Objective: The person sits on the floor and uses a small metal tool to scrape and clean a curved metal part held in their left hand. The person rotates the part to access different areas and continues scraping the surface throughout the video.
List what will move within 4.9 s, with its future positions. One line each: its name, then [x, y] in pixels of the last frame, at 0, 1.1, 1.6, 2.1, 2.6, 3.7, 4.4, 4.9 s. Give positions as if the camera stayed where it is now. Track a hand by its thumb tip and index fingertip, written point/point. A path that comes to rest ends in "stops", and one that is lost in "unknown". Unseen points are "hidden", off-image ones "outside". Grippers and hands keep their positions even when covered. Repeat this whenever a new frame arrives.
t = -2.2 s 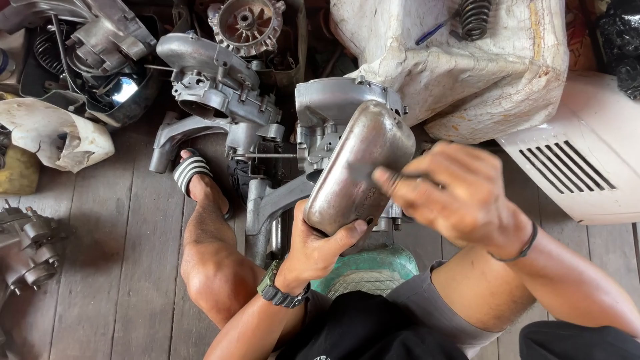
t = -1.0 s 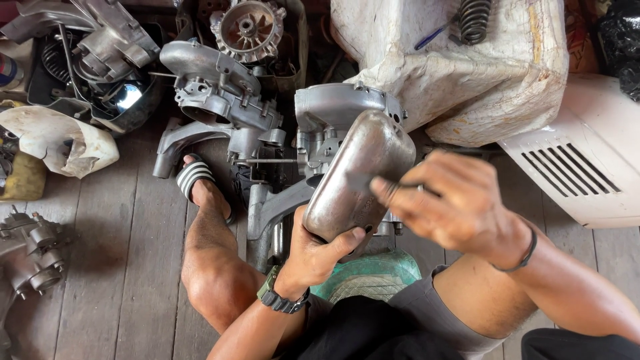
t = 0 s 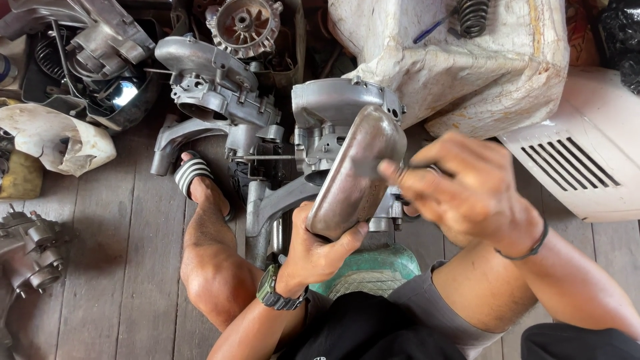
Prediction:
small flat metal scraper: [396, 170] [400, 166] [400, 172] [400, 179] [397, 183] [412, 165] [413, 162] [395, 179]
left hand: [365, 224]/[329, 242] [366, 225]/[326, 243] [368, 226]/[334, 240] [368, 226]/[347, 238] [369, 224]/[346, 239] [370, 227]/[349, 240] [368, 223]/[349, 237] [367, 223]/[328, 243]
right hand: [399, 177]/[388, 169] [390, 189]/[398, 176] [394, 193]/[398, 177] [392, 196]/[392, 178] [396, 200]/[387, 178] [409, 182]/[411, 164] [409, 180]/[410, 164] [389, 194]/[385, 179]

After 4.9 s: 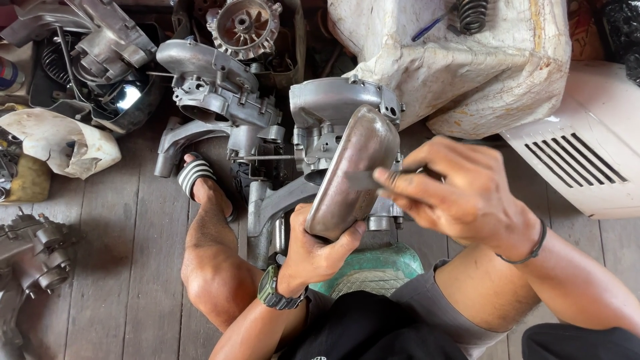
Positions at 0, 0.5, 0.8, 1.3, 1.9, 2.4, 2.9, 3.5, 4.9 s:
small flat metal scraper: [390, 177] [371, 202] [373, 191] [373, 192] [385, 175] [381, 182] [387, 177] [381, 191] [379, 191]
left hand: [364, 221]/[325, 242] [361, 221]/[348, 235] [359, 223]/[353, 222] [357, 221]/[350, 220] [362, 221]/[335, 238] [363, 221]/[332, 240] [364, 223]/[325, 242] stops
right hand: [385, 192]/[380, 177] [371, 218]/[361, 198] [366, 207]/[364, 191] [366, 210]/[365, 194] [375, 195]/[378, 179] [374, 195]/[372, 182] [379, 191]/[378, 175] [376, 206]/[373, 189] [372, 209]/[371, 193]

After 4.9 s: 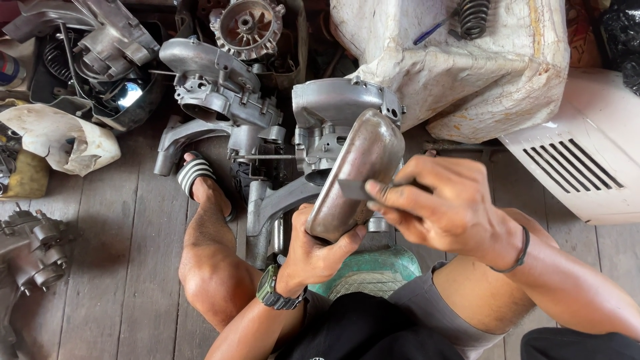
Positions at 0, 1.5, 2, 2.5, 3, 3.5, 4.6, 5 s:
small flat metal scraper: [381, 189] [382, 196] [394, 184] [400, 181] [406, 174] [414, 159] [372, 203] [381, 190]
left hand: [364, 226]/[329, 243] [359, 222]/[370, 211] [358, 220]/[331, 236] [359, 220]/[333, 240] [359, 223]/[331, 241] [355, 221]/[339, 240] [352, 216]/[335, 232] [355, 219]/[335, 235]
right hand: [374, 207]/[373, 191] [376, 215]/[375, 201] [387, 202]/[394, 191] [391, 195]/[405, 190] [400, 190]/[410, 183] [415, 163]/[419, 153] [381, 210]/[359, 187] [385, 199]/[372, 176]

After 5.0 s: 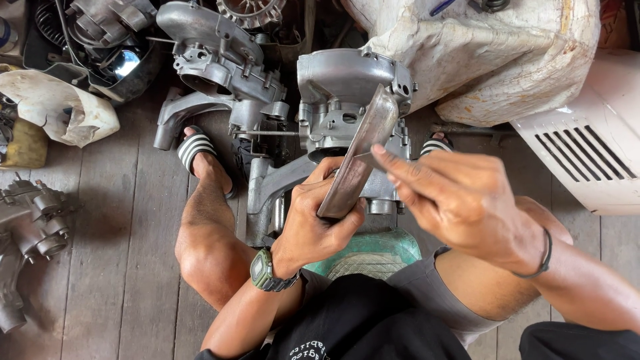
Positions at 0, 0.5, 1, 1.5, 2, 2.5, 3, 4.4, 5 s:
curved metal cover: [358, 153] [359, 154] [361, 156] [364, 160] [363, 162] [393, 191] [422, 251] [391, 310] [387, 252]
small flat metal scraper: [390, 170] [396, 165] [394, 180] [402, 178] [401, 183] [427, 253] [468, 334] outside [430, 296]
left hand: [361, 199]/[339, 215] [361, 199]/[338, 217] [367, 200]/[356, 204] [369, 202]/[349, 215] [368, 208]/[349, 219] [387, 235]/[380, 242] [418, 293]/[406, 299] [391, 348]/[384, 354] [392, 292]/[380, 297]
right hand: [394, 180]/[382, 155] [398, 168]/[384, 142] [382, 192]/[375, 167] [388, 179]/[390, 169] [386, 190]/[394, 174] [408, 249]/[406, 242] [444, 334]/[443, 323] outside/[417, 355] [411, 299]/[410, 289]

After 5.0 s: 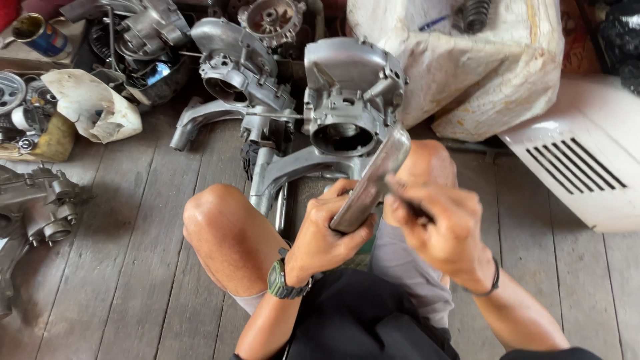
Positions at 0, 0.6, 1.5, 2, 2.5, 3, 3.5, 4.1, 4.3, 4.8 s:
curved metal cover: [371, 178] [368, 190] [398, 209] [400, 203] [391, 190] [392, 198] [387, 201] [393, 208] stops
small flat metal scraper: [405, 200] [389, 216] [432, 237] [435, 226] [420, 213] [421, 214] [422, 217] [414, 232] stops
left hand: [374, 217]/[363, 222] [372, 225]/[348, 238] [398, 252]/[372, 265] [397, 242]/[375, 254] [387, 229]/[380, 234] [390, 239]/[367, 245] [391, 242]/[377, 251] [395, 258]/[381, 262] [397, 256]/[385, 260] [395, 255]/[384, 257]
right hand: [388, 200]/[389, 198] [380, 218]/[378, 200] [418, 248]/[422, 231] [420, 226]/[427, 217] [409, 219]/[411, 202] [409, 216]/[414, 201] [410, 213]/[412, 206] [403, 230]/[405, 218] stops

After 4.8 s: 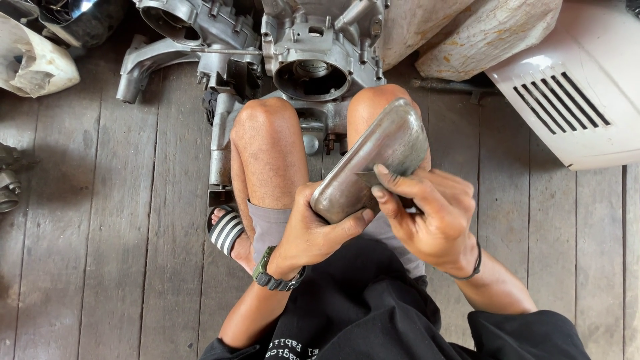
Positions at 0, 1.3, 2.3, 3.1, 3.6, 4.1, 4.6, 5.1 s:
small flat metal scraper: [391, 189] [396, 172] [389, 188] [382, 190] [392, 178] [402, 178] [408, 172] [404, 172]
left hand: [373, 215]/[361, 218] [366, 211]/[354, 200] [368, 212]/[355, 198] [366, 216]/[356, 211] [357, 218]/[346, 220] stops
right hand: [379, 183]/[379, 172] [381, 171]/[383, 160] [372, 185]/[375, 176] [369, 186]/[368, 175] [375, 175]/[377, 168] [385, 175]/[388, 172] [389, 166]/[393, 164] [384, 171]/[391, 169]

